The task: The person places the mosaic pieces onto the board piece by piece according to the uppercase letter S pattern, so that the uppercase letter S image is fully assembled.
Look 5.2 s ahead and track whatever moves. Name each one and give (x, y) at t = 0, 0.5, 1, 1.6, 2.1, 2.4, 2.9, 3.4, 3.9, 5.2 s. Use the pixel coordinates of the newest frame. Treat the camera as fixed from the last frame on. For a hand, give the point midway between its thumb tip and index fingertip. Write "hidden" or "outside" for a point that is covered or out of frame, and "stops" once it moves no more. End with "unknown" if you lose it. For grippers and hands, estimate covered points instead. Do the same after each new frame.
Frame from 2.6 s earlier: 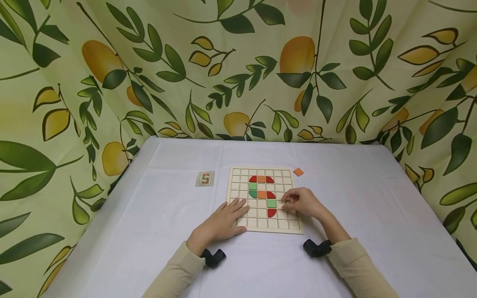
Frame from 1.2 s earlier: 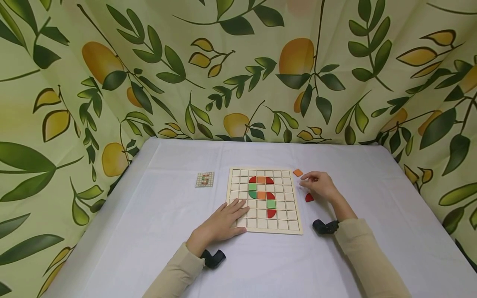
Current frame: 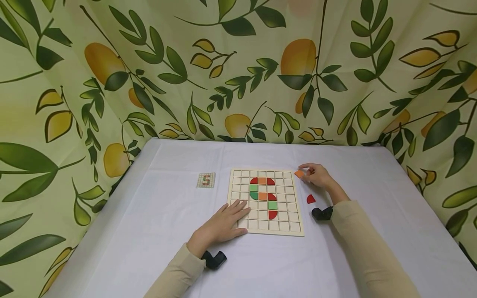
orange square tile: (300, 174) (299, 175) (300, 176) (300, 178) (298, 180) (297, 182) (292, 188) (288, 192) (284, 196) (273, 207)
right hand: (304, 174) (306, 176) (307, 178) (307, 180) (305, 183) (303, 185) (298, 190) (294, 195) (290, 199) (278, 211)

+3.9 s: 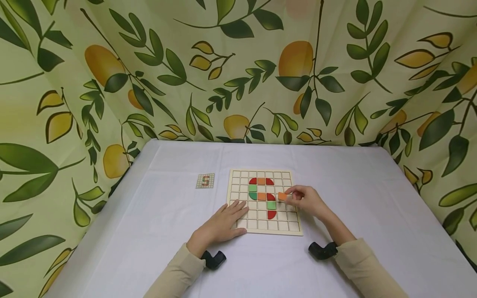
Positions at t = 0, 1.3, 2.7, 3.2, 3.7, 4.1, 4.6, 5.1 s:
orange square tile: (282, 196) (272, 207) (262, 214) stops
right hand: (288, 199) (277, 211) (267, 217) (267, 217) (267, 217) (271, 216) (280, 215) (293, 213)

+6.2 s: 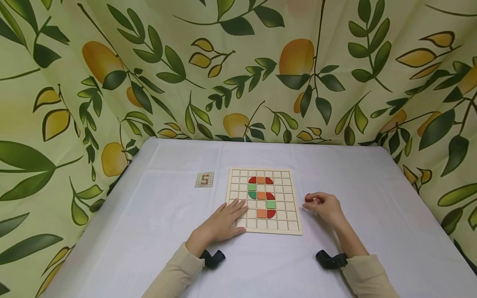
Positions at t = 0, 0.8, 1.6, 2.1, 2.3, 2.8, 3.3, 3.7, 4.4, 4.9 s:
red quarter-circle tile: (309, 198) (308, 198) (307, 197) (301, 198) (299, 198) (294, 201) (289, 201) (284, 203) (275, 207) (269, 210)
right hand: (310, 204) (314, 203) (313, 203) (307, 202) (304, 202) (299, 203) (293, 204) (288, 206) (279, 211) (273, 213)

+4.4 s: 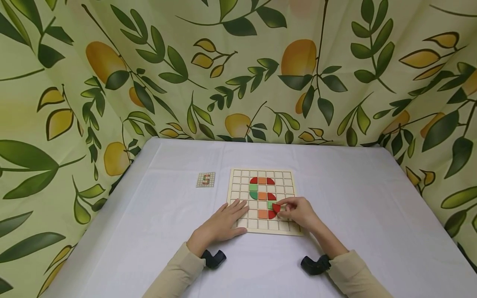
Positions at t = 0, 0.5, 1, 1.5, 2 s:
red quarter-circle tile: (277, 208) (270, 210) (264, 212) (259, 213) (255, 213)
right hand: (280, 212) (274, 214) (267, 215) (262, 216) (260, 216)

